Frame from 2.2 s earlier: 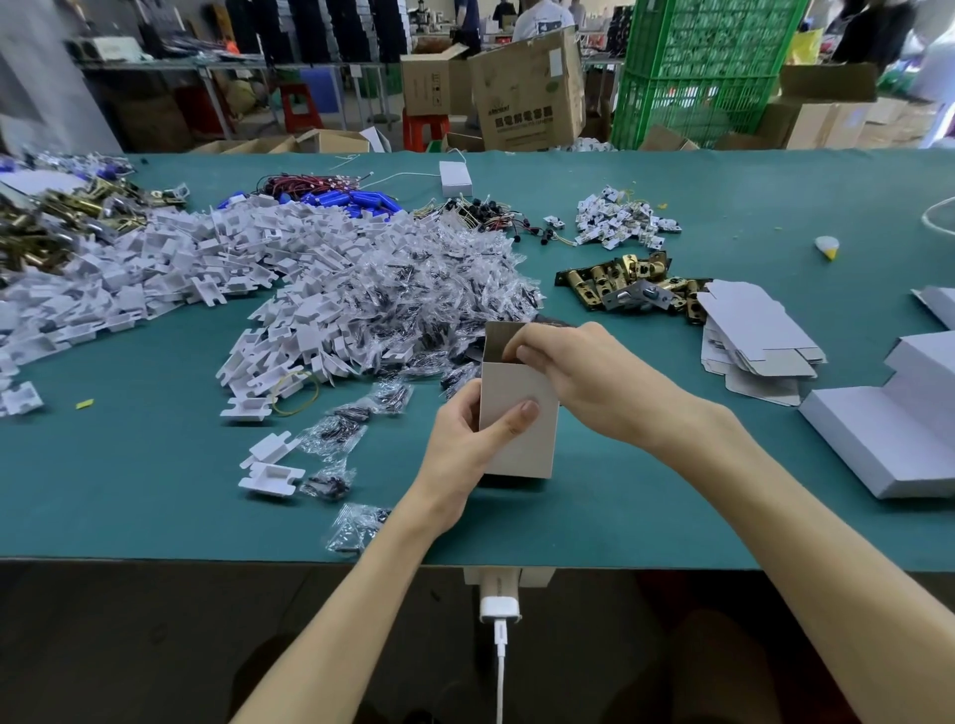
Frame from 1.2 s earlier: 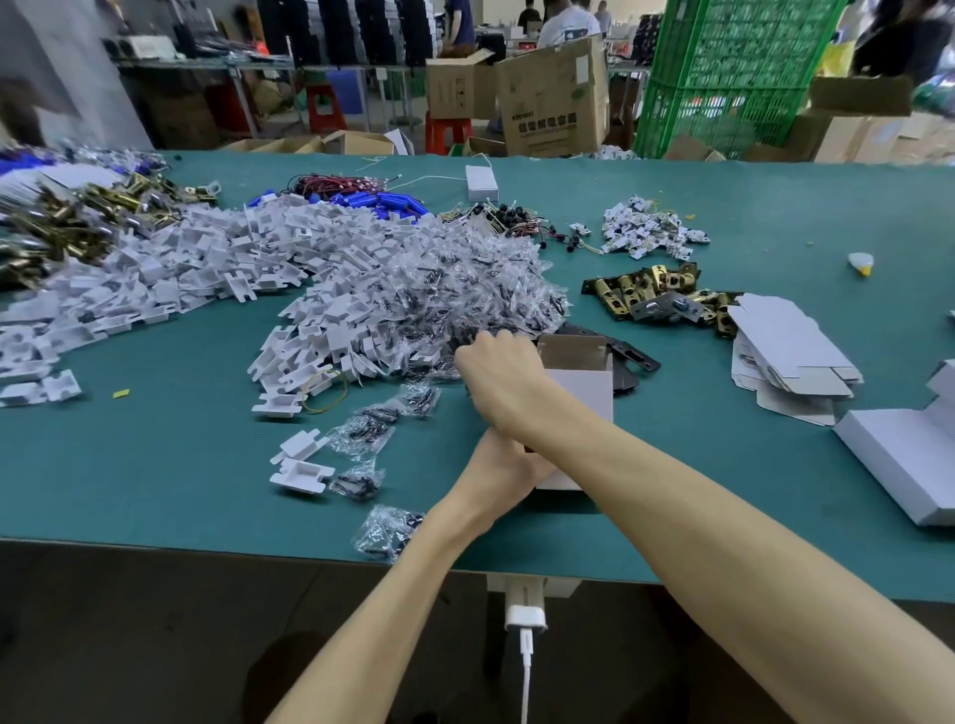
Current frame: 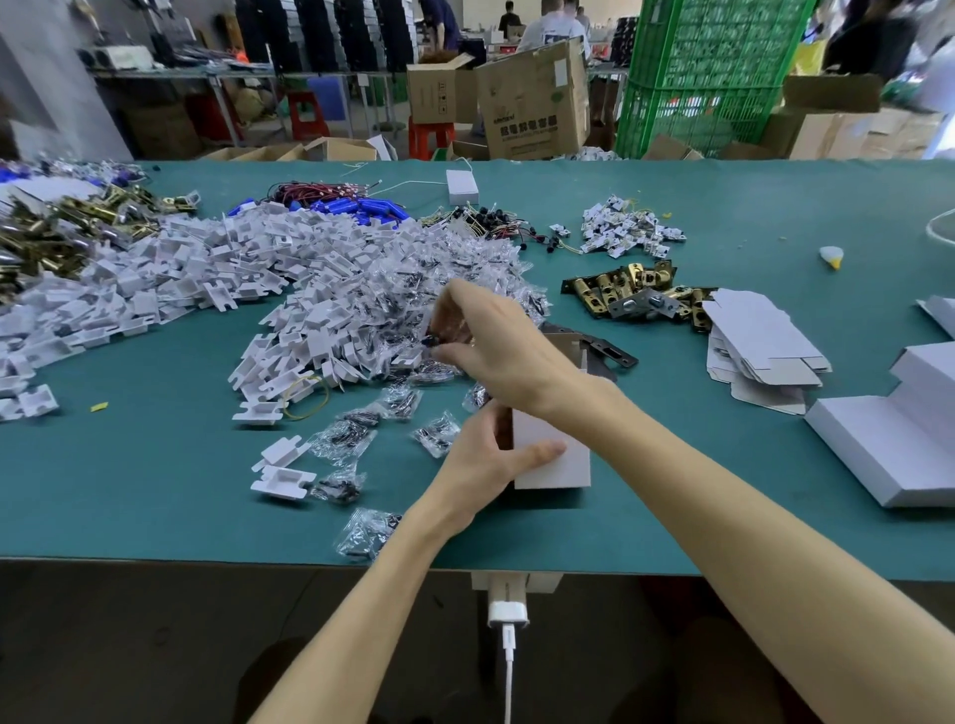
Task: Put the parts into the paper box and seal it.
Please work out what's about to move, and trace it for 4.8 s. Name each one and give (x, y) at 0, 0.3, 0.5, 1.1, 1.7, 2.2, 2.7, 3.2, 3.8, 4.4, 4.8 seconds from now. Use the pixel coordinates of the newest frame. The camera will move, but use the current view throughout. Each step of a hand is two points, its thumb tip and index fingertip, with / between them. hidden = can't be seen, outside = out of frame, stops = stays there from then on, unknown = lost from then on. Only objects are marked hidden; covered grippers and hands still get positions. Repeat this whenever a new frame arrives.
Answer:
small white paper box: (551, 430) (548, 422) (550, 419) (551, 421) (551, 421) (552, 420) (551, 441) (551, 469) (549, 479) (550, 494) (549, 497)
clear bag of screws: (436, 337) (533, 331) (556, 360) hidden hidden hidden hidden hidden hidden hidden hidden
left hand: (561, 438)/(542, 406) (553, 418)/(546, 391) (554, 421)/(550, 391) (557, 425)/(551, 394) (552, 418)/(534, 361) (521, 394)/(510, 342) (529, 396)/(527, 382) (529, 408)/(524, 413) (524, 407)/(521, 410) (538, 416)/(525, 432) (534, 421)/(528, 432)
right hand: (436, 353)/(441, 332) (548, 340)/(536, 315) (563, 350)/(557, 346) (553, 377)/(545, 365) (580, 398)/(572, 366) (571, 400)/(604, 354) (579, 403)/(577, 382) (569, 412)/(570, 412) (564, 409)/(560, 414) (571, 427)/(562, 430) (571, 430)/(563, 433)

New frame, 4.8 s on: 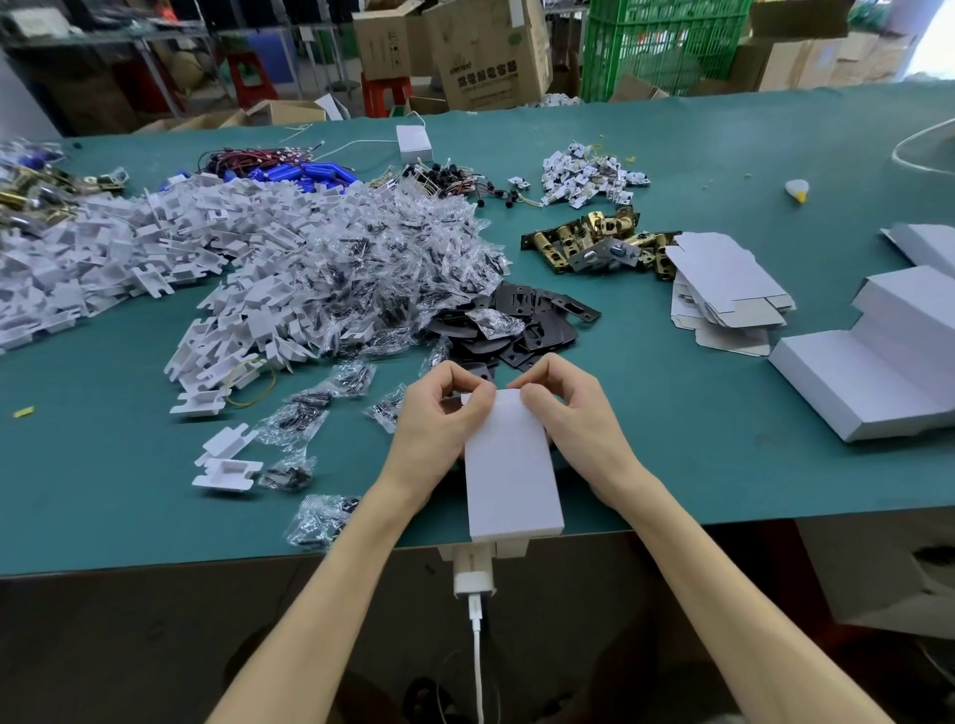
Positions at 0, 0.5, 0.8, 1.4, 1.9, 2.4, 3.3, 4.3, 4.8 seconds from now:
left hand: (490, 387)/(484, 398) (491, 386)/(481, 403) (500, 388)/(489, 397) (498, 388)/(489, 401) (522, 407)/(507, 388) (511, 400)/(504, 391) (500, 390)/(502, 389) (498, 389)/(491, 392) (508, 400)/(492, 385)
right hand: (529, 392)/(521, 396) (530, 390)/(522, 395) (534, 389)/(524, 390) (536, 394)/(527, 397) (543, 391)/(533, 392) (527, 382)/(530, 391) (513, 384)/(528, 390) (514, 380)/(528, 391) (522, 373)/(535, 384)

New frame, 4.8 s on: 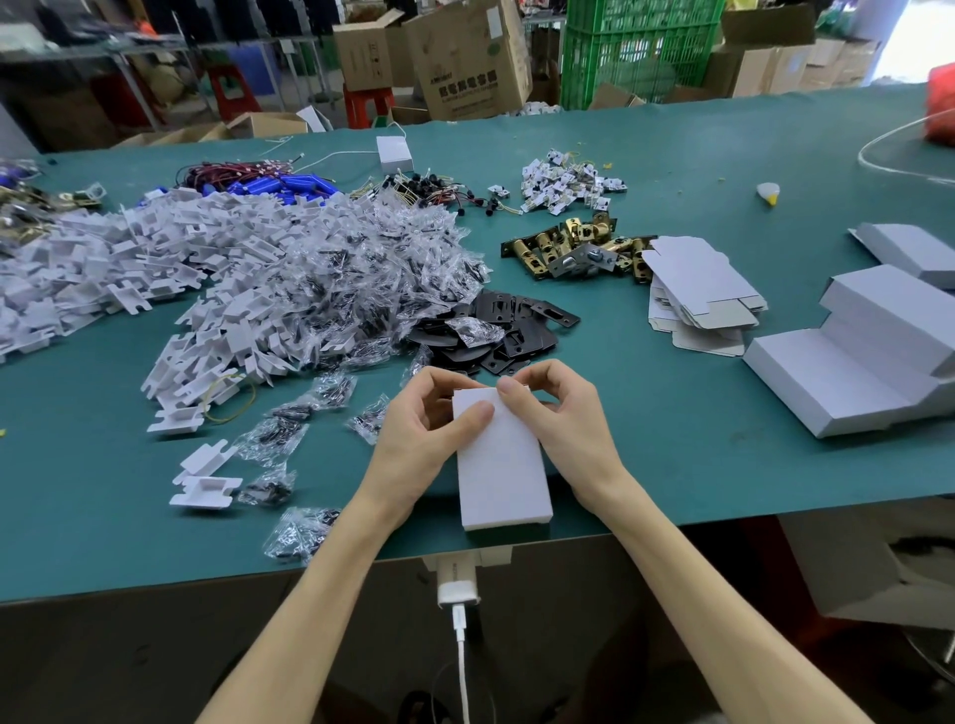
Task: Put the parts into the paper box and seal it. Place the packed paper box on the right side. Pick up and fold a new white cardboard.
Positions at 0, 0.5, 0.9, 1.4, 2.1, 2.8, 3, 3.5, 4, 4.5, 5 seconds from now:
small white paper box: (501, 460) (500, 459) (499, 454) (525, 438) (665, 378) (838, 347) stops
white cardboard box blank: (700, 276) (700, 276) (700, 276) (700, 276) (700, 276) (700, 276) (700, 276) (698, 270) (687, 266) (457, 365) (433, 378)
left hand: (487, 408)/(472, 393) (482, 403)/(471, 393) (480, 396)/(476, 392) (482, 397)/(486, 381) (464, 402)/(480, 401) (467, 408)/(486, 407) (467, 409)/(486, 407) (465, 407)/(483, 407) (465, 405)/(483, 405) (430, 360)/(472, 383) (390, 352)/(452, 359)
right hand: (501, 380)/(514, 391) (506, 379)/(509, 390) (508, 380)/(512, 393) (532, 369)/(531, 359) (643, 392)/(638, 319) (748, 354)/(724, 305) (751, 363)/(718, 325) (669, 306)/(696, 281) (702, 279)/(697, 286) (520, 366)/(509, 351) (497, 384)/(478, 376)

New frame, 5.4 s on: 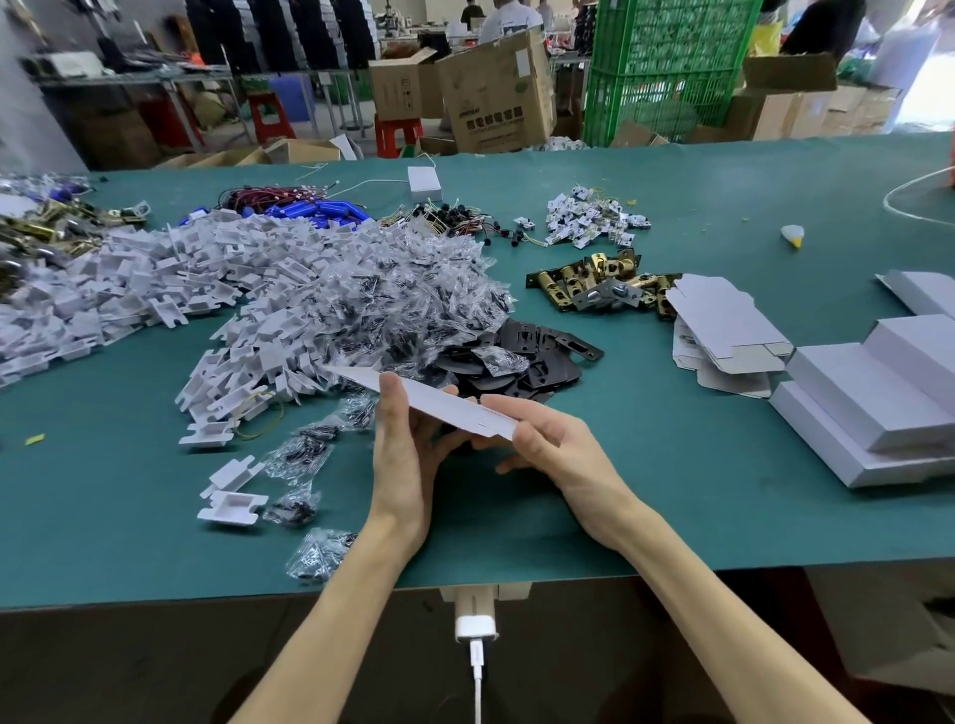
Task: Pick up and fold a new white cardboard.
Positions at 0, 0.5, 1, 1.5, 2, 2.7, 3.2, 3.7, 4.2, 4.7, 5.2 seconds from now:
white cardboard box blank: (431, 402) (436, 403) (449, 402) (469, 423) (479, 405) (462, 408) (450, 412) stops
left hand: (397, 371)/(439, 395) (415, 375)/(428, 394) (443, 379)/(440, 386) (433, 376)/(439, 389) (434, 404)/(442, 393) (440, 380)/(481, 391) (450, 388)/(465, 387) (444, 378)/(487, 375) (443, 377)/(480, 367) (452, 398)/(469, 372) (462, 407)/(482, 380)
right hand: (513, 417)/(482, 401) (498, 435)/(480, 410) (499, 437)/(490, 407) (487, 442)/(485, 442) (534, 429)/(514, 397) (523, 429)/(514, 381) (510, 434)/(506, 390) (511, 440)/(503, 399) stops

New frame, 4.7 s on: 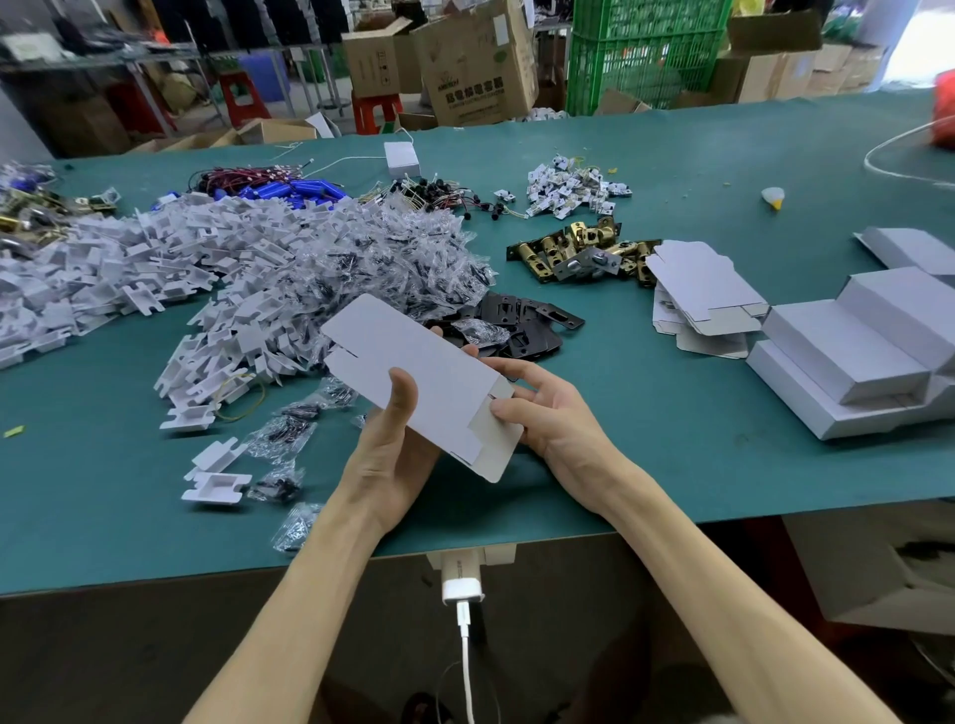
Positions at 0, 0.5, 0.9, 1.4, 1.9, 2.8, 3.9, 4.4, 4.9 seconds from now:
white cardboard box blank: (422, 385) (424, 384) (428, 382) (431, 383) (431, 390) (424, 396) (486, 353) (490, 378) (481, 378)
left hand: (423, 364)/(447, 344) (434, 373)/(459, 351) (441, 383)/(464, 358) (446, 381)/(462, 358) (450, 390)/(462, 357) (429, 354)/(469, 376) (484, 337)/(473, 367) (478, 356)/(473, 354) (469, 359)/(477, 361)
right hand: (489, 407)/(480, 366) (492, 407)/(479, 369) (486, 406)/(478, 373) (496, 408)/(478, 375) (484, 401)/(479, 378) (453, 419)/(437, 392) (522, 348)/(485, 358) (514, 368)/(508, 361) (504, 378)/(507, 387)

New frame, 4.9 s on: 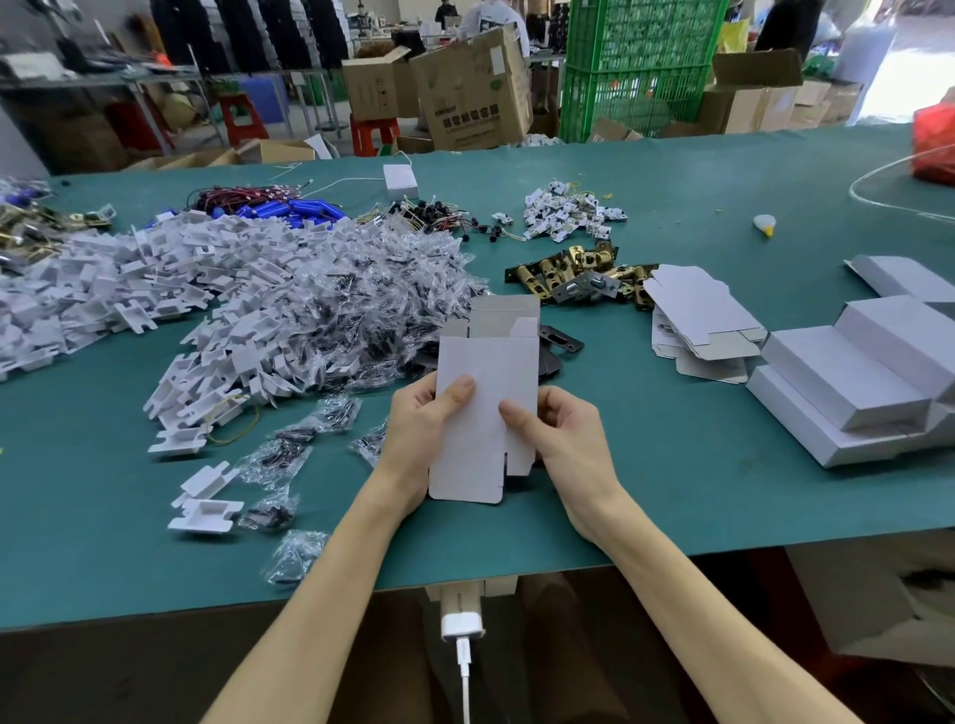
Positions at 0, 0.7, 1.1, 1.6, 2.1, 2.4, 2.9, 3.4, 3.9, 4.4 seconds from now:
white cardboard box blank: (482, 402) (493, 404) (490, 407) (518, 410) (504, 448) (498, 477) (508, 492) (534, 485) stops
left hand: (469, 382)/(477, 384) (473, 372)/(476, 377) (473, 382)/(481, 383) (492, 376)/(472, 328) (494, 381)/(495, 373) (482, 386)/(491, 397) (479, 376)/(490, 400) (460, 376)/(469, 399) (486, 378)/(492, 407) (496, 394)/(502, 395)
right hand: (505, 402)/(509, 411) (526, 386)/(516, 407) (519, 388)/(520, 398) (528, 372)/(549, 321) (537, 377)/(539, 370) (526, 392)/(536, 402) (526, 381)/(520, 397) (521, 380)/(504, 394) (516, 399)/(505, 392) (527, 378)/(510, 392)

